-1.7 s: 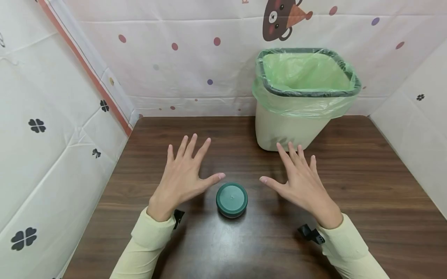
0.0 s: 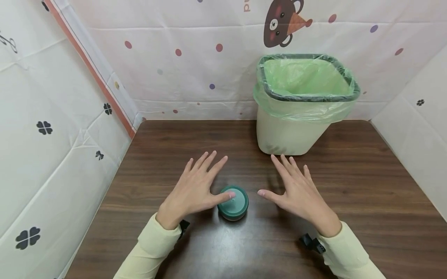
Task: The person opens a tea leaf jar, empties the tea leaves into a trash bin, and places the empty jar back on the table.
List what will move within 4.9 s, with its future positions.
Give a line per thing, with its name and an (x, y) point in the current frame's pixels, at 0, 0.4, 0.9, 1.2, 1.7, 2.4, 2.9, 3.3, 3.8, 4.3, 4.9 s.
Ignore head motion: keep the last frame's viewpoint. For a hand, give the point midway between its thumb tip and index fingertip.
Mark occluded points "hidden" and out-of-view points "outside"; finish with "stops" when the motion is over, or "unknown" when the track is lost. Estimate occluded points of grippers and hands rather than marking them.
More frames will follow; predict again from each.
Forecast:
clear tea leaf jar: (233, 219) (233, 219) (233, 219) (233, 219) (233, 219) hidden hidden hidden hidden hidden (248, 203)

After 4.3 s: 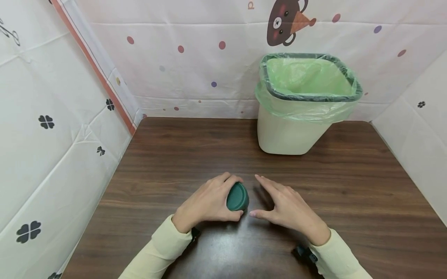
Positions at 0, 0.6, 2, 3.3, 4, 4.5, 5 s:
green round jar lid: (237, 197) (236, 194) (242, 197) (247, 197) (249, 204) (251, 213) (251, 207)
clear tea leaf jar: hidden (248, 201) (259, 205) (263, 208) (265, 210) (267, 216) (264, 211)
left hand: (243, 199) (244, 196) (253, 199) (259, 197) (264, 204) (269, 217) (265, 208)
right hand: (255, 196) (251, 199) (246, 202) (248, 200) (248, 210) (248, 219) (245, 213)

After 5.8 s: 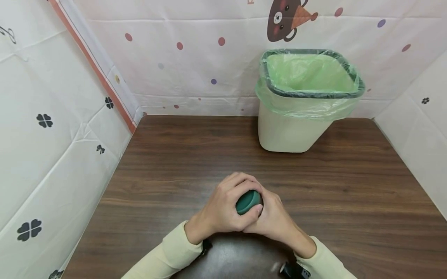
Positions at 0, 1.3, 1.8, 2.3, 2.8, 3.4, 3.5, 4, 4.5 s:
green round jar lid: (248, 202) (248, 217) (248, 210) (249, 204) (248, 205) (248, 205) (247, 207) (248, 222) (247, 215)
clear tea leaf jar: hidden (266, 219) (264, 212) (263, 208) (263, 208) (263, 208) (264, 209) (268, 225) (265, 217)
left hand: (263, 201) (267, 221) (265, 209) (264, 201) (263, 203) (266, 206) (267, 208) (271, 230) (267, 218)
right hand: (242, 207) (246, 220) (245, 215) (242, 207) (242, 208) (244, 212) (245, 212) (248, 228) (247, 223)

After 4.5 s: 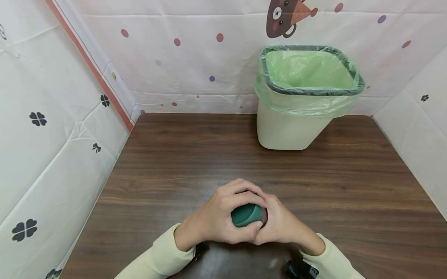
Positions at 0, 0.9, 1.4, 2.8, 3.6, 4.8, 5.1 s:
green round jar lid: (246, 215) (248, 206) (249, 207) (251, 221) (252, 211) (253, 217) (252, 221)
left hand: (266, 217) (266, 205) (268, 207) (271, 223) (269, 209) (272, 219) (272, 227)
right hand: (246, 222) (244, 212) (245, 215) (253, 227) (249, 217) (251, 223) (251, 226)

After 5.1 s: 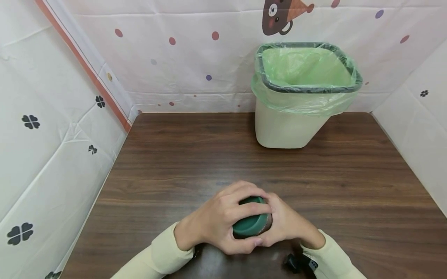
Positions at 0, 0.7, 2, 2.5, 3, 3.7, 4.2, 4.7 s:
green round jar lid: (249, 222) (249, 226) (245, 209) (245, 208) (246, 208) (248, 212) (251, 227) (249, 217)
clear tea leaf jar: (268, 222) (269, 227) (263, 210) (263, 210) (264, 209) (266, 212) (273, 226) (269, 219)
left hand: (269, 228) (268, 231) (263, 208) (263, 206) (263, 205) (267, 209) (272, 232) (268, 220)
right hand: (248, 226) (250, 232) (245, 216) (246, 215) (246, 214) (249, 217) (253, 228) (251, 228)

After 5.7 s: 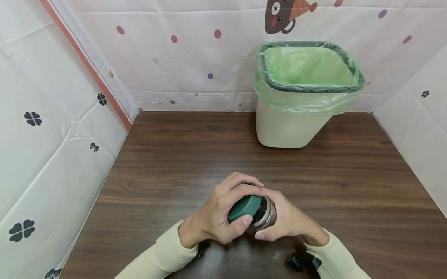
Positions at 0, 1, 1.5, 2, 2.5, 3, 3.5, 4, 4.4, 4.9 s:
clear tea leaf jar: (265, 215) (265, 206) (266, 203) (268, 200) (269, 199) (269, 197) stops
right hand: (252, 219) (253, 210) (255, 208) (257, 204) (259, 202) (260, 201) (262, 199) stops

